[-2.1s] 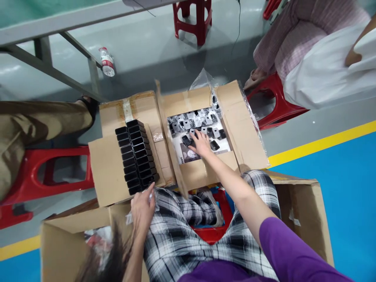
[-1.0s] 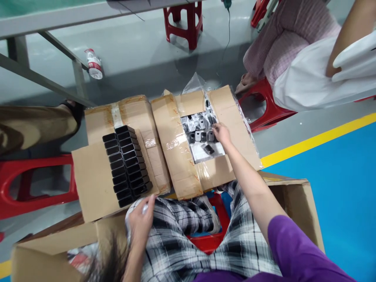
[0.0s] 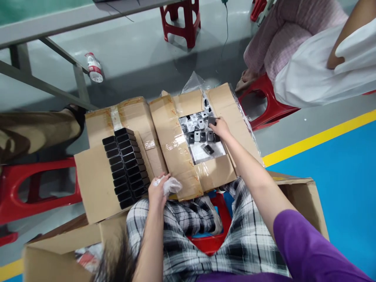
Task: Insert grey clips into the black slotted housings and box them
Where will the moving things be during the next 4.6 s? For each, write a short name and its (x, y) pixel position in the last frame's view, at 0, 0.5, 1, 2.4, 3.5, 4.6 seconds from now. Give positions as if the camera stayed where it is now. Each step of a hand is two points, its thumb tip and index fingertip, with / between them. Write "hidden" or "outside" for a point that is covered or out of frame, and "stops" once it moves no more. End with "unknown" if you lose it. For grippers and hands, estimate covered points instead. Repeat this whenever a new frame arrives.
bunch of clear plastic bags: (169, 186) (171, 191) (173, 190) (179, 160) (179, 154) (168, 162)
taped cardboard box flap: (176, 146) (176, 146) (176, 146) (163, 146) (150, 141) (144, 151)
black housing with grey end: (202, 138) (207, 119) hidden hidden hidden hidden
black housing with grey end: hidden hidden hidden (193, 127) (182, 141) (179, 149)
left hand: (169, 176)/(160, 182) (174, 176)/(171, 176) (177, 176)/(175, 177) (183, 159)/(182, 158) (187, 148)/(174, 138) (161, 153)/(162, 161)

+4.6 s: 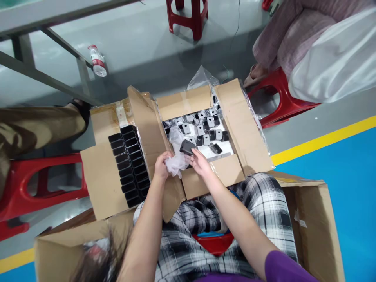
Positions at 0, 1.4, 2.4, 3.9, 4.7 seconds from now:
bunch of clear plastic bags: (176, 160) (181, 154) (179, 168) (177, 166) (176, 165)
taped cardboard box flap: (153, 149) (151, 141) stops
black housing with grey end: hidden (180, 142) (182, 130) hidden hidden
black housing with grey end: hidden hidden hidden (171, 135) (179, 149)
left hand: (169, 151)/(170, 159) (166, 138)/(175, 141) (175, 159)/(170, 158) (174, 161)/(170, 159) unknown
right hand: (192, 148)/(193, 152) (182, 138)/(184, 142) (179, 137)/(176, 134) (171, 139)/(168, 138) (181, 150)/(182, 153)

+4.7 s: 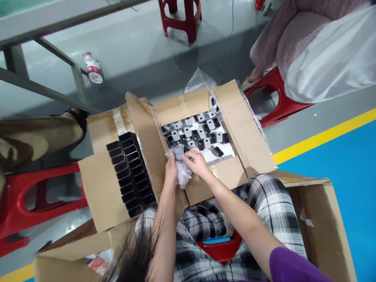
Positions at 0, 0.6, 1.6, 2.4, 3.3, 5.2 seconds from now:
bunch of clear plastic bags: (177, 171) (177, 171) (182, 170) (183, 166) (183, 173) (177, 184)
black housing with grey end: (179, 154) (200, 127) hidden hidden hidden hidden
black housing with grey end: hidden hidden (204, 124) (187, 154) (188, 158) (206, 113)
right hand: (182, 156)/(182, 158) (198, 128)/(195, 129) (204, 128)/(203, 130) (194, 156)/(192, 145) (192, 158)/(193, 152) (205, 119)/(206, 117)

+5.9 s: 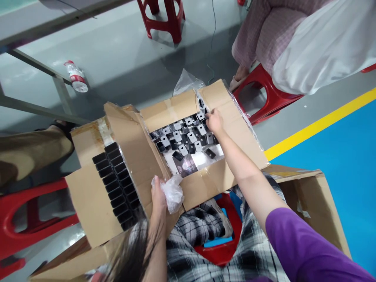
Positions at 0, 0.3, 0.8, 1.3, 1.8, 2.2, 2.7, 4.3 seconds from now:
bunch of clear plastic bags: (172, 193) (178, 195) (208, 229) outside outside outside outside (184, 267)
black housing with grey end: (206, 114) (207, 115) (203, 204) outside outside outside (220, 150) hidden
left hand: (156, 175)/(162, 184) (175, 179)/(172, 186) (191, 197)/(204, 190) outside outside outside outside (183, 264)/(176, 234)
right hand: (207, 118)/(204, 116) (210, 120)/(208, 121) (215, 225)/(211, 220) outside outside outside/(214, 277) (216, 153)/(218, 149) (221, 272)/(221, 257)

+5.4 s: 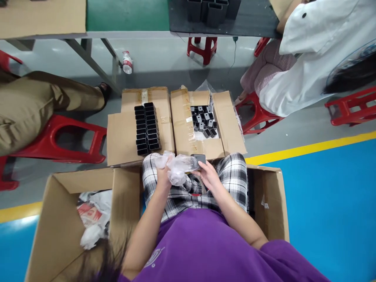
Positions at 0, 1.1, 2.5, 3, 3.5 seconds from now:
bunch of clear plastic bags: (176, 168) (161, 183) (155, 196) (156, 192) (159, 196)
left hand: (173, 157)/(170, 161) (160, 173)/(157, 173) (161, 189)/(160, 187) (154, 190)/(154, 187) (157, 197)/(148, 182)
right hand: (199, 162)/(195, 161) (179, 173)/(178, 176) (165, 214)/(154, 191) (165, 203)/(154, 199) (165, 190)/(159, 186)

